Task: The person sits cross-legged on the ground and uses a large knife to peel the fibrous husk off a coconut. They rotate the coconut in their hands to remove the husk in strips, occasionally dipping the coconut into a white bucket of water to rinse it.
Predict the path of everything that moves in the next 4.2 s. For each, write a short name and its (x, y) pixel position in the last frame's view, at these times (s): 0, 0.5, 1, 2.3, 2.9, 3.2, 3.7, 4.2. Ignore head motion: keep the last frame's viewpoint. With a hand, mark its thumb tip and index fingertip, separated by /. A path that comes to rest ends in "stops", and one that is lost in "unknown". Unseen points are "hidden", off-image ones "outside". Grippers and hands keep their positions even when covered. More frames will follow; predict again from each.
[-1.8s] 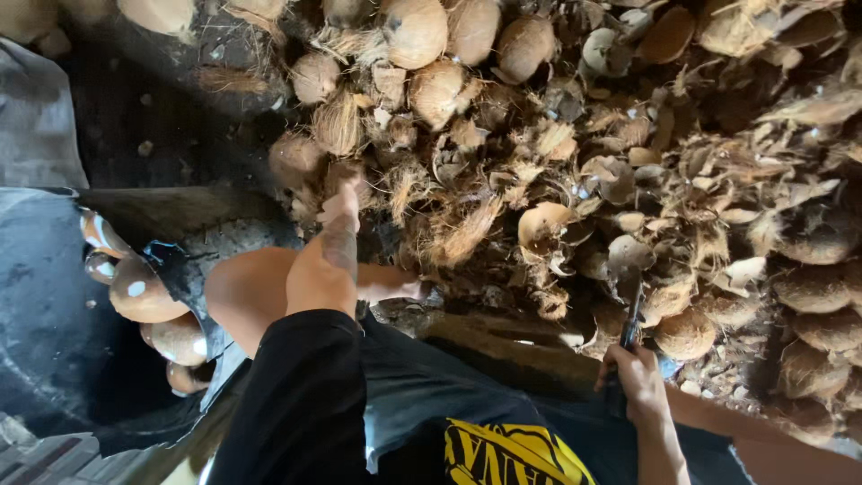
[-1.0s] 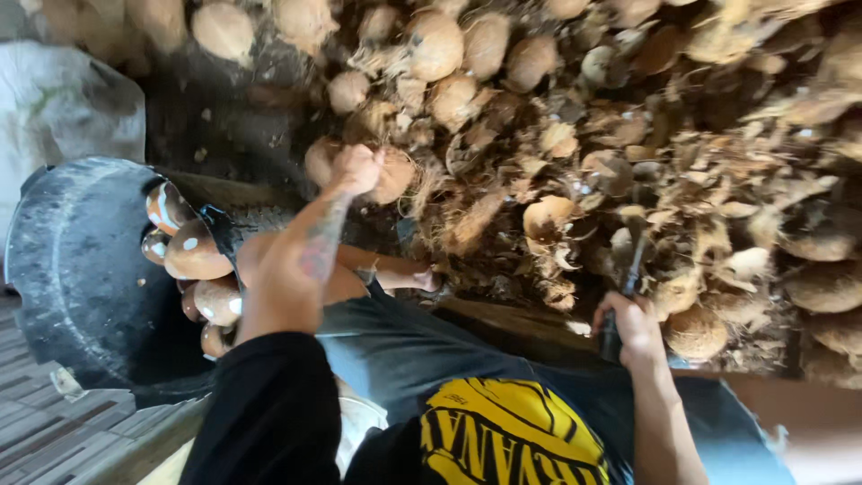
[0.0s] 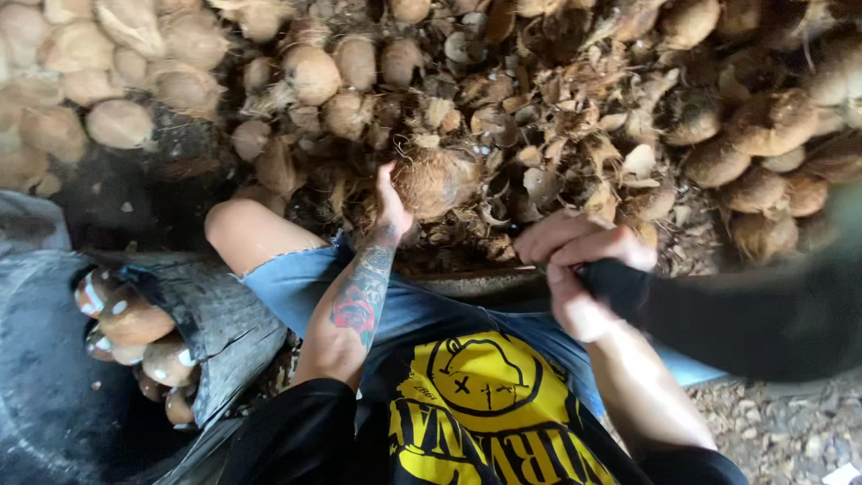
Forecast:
brown coconut: (431, 183) (416, 157) (429, 184) (433, 183) (428, 181) (418, 172) (438, 173) (423, 194)
large curved knife: (714, 313) (546, 144) (491, 209) (486, 220) (490, 224) (528, 174) (497, 194) (517, 203)
left hand: (398, 163)/(411, 164) (374, 140)/(407, 136) (393, 162)/(406, 166) (401, 159)/(416, 158) (395, 152)/(408, 165) (378, 154)/(398, 152) (445, 177)/(417, 147) (392, 178)/(401, 189)
right hand: (542, 266)/(547, 265) (518, 235)/(511, 253) (487, 264)/(493, 283) (482, 264)/(490, 291) (480, 261)/(486, 281) (495, 258)/(495, 257) (486, 248)/(486, 257) (494, 281)/(499, 295)

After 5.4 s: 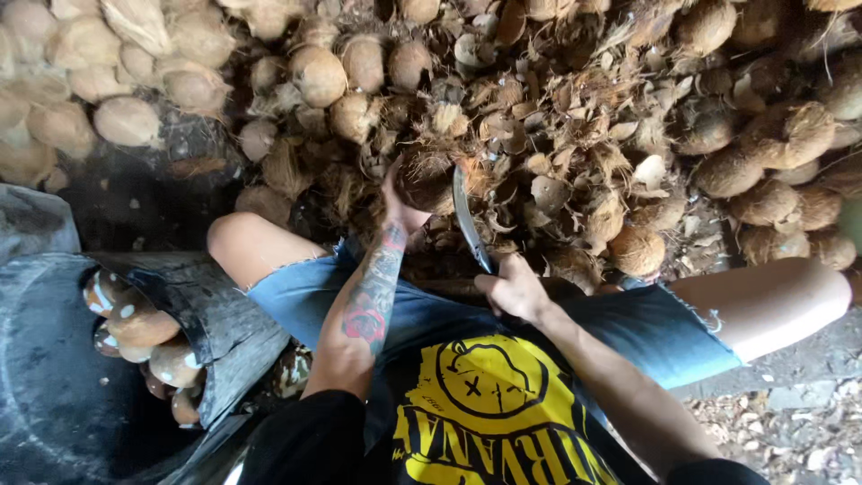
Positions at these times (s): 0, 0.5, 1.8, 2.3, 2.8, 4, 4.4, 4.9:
brown coconut: (427, 179) (425, 161) (439, 184) (436, 190) (424, 163) (441, 180) (442, 179) (432, 177)
large curved knife: (467, 226) (457, 220) (495, 236) (485, 226) (519, 227) (562, 333) (464, 204) (495, 216)
left hand: (403, 153)/(431, 153) (389, 148)/(426, 138) (407, 156)/(425, 158) (397, 151)/(423, 150) (399, 149)/(417, 150) (417, 157)/(424, 157) (410, 155)/(412, 149) (413, 154)/(418, 157)
right hand: (472, 287)/(487, 307) (442, 275)/(445, 281) (498, 291)/(507, 303) (503, 282)/(517, 293) (488, 316)/(493, 322) (496, 299)/(494, 292) (490, 275)/(505, 273) (498, 257)/(506, 258)

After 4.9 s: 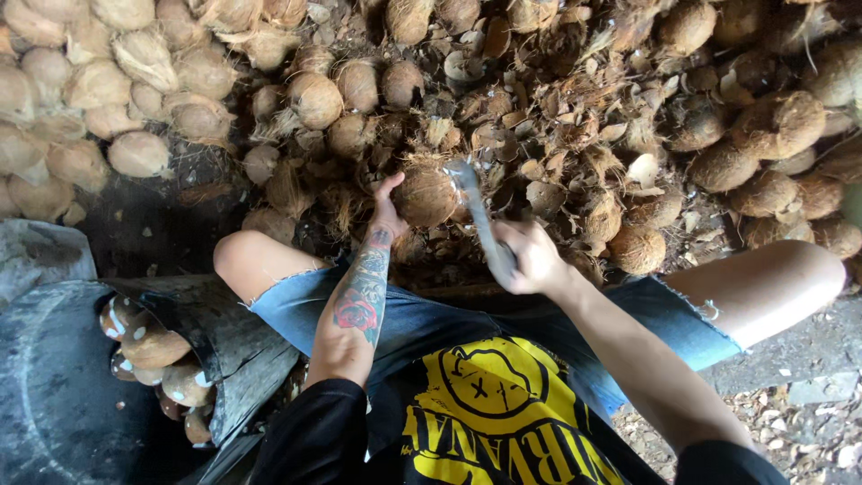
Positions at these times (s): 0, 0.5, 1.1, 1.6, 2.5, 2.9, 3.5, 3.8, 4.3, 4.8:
brown coconut: (426, 194) (425, 192) (424, 185) (414, 183) (334, 167) (144, 375) outside outside outside outside
large curved knife: (485, 226) (486, 182) (485, 177) (484, 189) (460, 182) (306, 270) outside outside (370, 480) (366, 471)
left hand: (405, 173)/(412, 176) (398, 173)/(417, 173) (394, 165)/(418, 173) (379, 170)/(413, 174) (288, 190)/(334, 151) (91, 429)/(128, 371) outside outside outside outside
right hand: (490, 267)/(499, 267) (498, 249)/(504, 248) (496, 251)/(505, 249) (505, 259)/(512, 258) (460, 260)/(462, 273) (380, 367)/(383, 363) outside outside/(374, 484) (394, 438)/(389, 421) (388, 436)/(391, 418)

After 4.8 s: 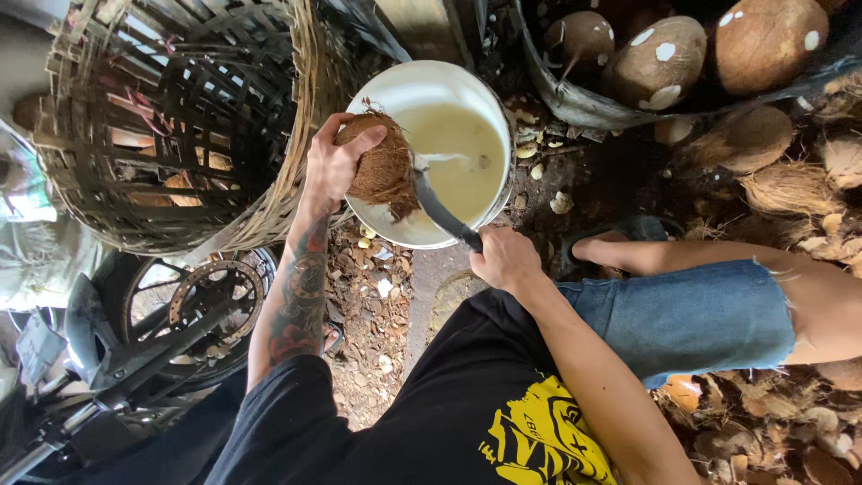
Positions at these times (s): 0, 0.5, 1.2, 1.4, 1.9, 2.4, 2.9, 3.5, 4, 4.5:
brown coconut: (376, 160) (377, 157) (379, 155) (380, 156) (379, 156) (378, 156) (380, 157) (381, 140) stops
large curved knife: (443, 214) (437, 211) (445, 212) (446, 211) (447, 211) (446, 211) (449, 213) (482, 212) (489, 211) (490, 210)
left hand: (387, 139)/(368, 128) (393, 134)/(366, 121) (393, 137)/(372, 124) (394, 139)/(372, 125) (386, 152)/(381, 137) (391, 139)/(371, 126) (395, 136)/(367, 124) (402, 125)/(370, 104) (421, 141)/(374, 97) (420, 141)/(376, 100)
right hand: (478, 257)/(487, 255) (471, 261)/(480, 259) (471, 260)/(484, 265) (473, 260)/(485, 267) (473, 262)/(486, 268) (474, 263)/(487, 268) (476, 265)/(489, 268) (486, 262)/(495, 270) (491, 262)/(501, 282) (489, 259)/(501, 276)

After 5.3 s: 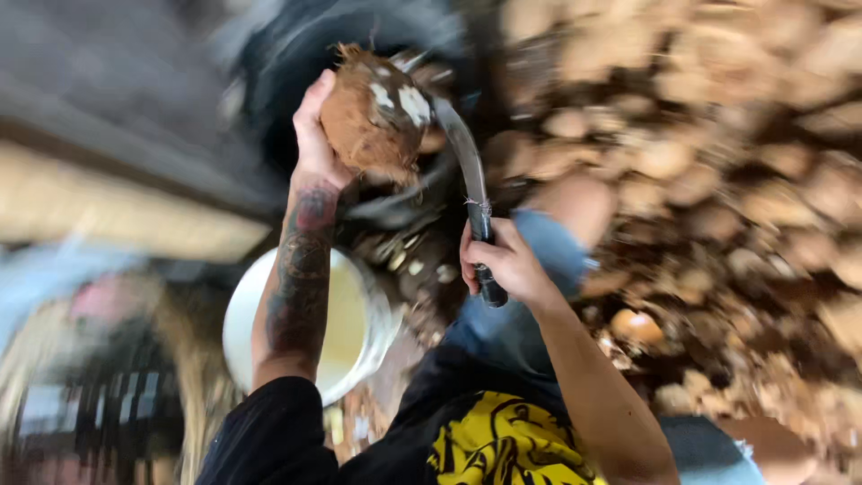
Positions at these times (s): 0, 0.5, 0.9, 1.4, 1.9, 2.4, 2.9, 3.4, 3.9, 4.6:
brown coconut: (376, 119) (729, 201) (654, 323) (633, 296) (666, 297) (645, 294) (650, 297) (655, 300) (658, 299) (635, 285)
large curved knife: (473, 189) (788, 367) (710, 441) outside (778, 426) (688, 382) (660, 371) (644, 374) (690, 444) (681, 407)
left hand: (323, 88)/(366, 90) (724, 148)/(735, 177) (666, 294)/(677, 315) (654, 268)/(631, 278) (676, 269)/(655, 275) (623, 320)/(645, 260) (671, 260)/(659, 282) (677, 272)/(663, 286) (654, 300)/(676, 266) (651, 248)/(655, 253)
right hand: (460, 263)/(467, 268) (691, 399)/(677, 404) (642, 442)/(632, 444) (722, 452)/(725, 457) (685, 432)/(678, 439) (642, 410)/(629, 432) (618, 416)/(617, 426) (612, 398)/(609, 411) (629, 415)/(632, 424) (623, 433)/(618, 443)

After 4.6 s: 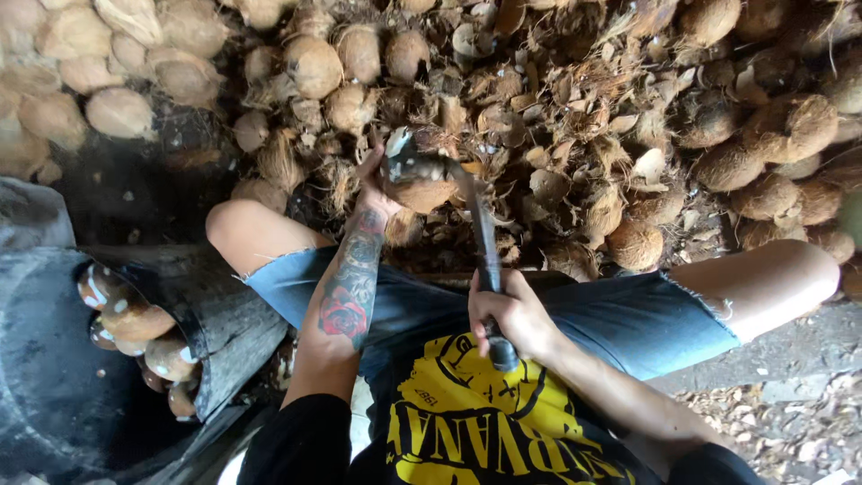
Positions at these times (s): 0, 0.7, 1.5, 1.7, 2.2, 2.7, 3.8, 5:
brown coconut: (419, 170) (414, 169) (421, 178) (431, 188) (424, 184) stops
large curved knife: (485, 256) (506, 210) (471, 228) (484, 214) (494, 227) (488, 242) (572, 339) (519, 280)
left hand: (386, 141)/(403, 130) (377, 143)/(407, 147) (403, 160)/(425, 168) (407, 160)/(425, 170) (409, 165)/(440, 175) (397, 159)/(412, 155) (391, 151)/(417, 162) (405, 151)/(423, 162)
right hand: (473, 324)/(476, 337) (502, 268)/(506, 277) (497, 265)/(510, 278) (499, 280)/(511, 289) (498, 275)/(510, 278) (491, 272)/(485, 277) (498, 282)/(499, 277) (509, 271)/(512, 279)

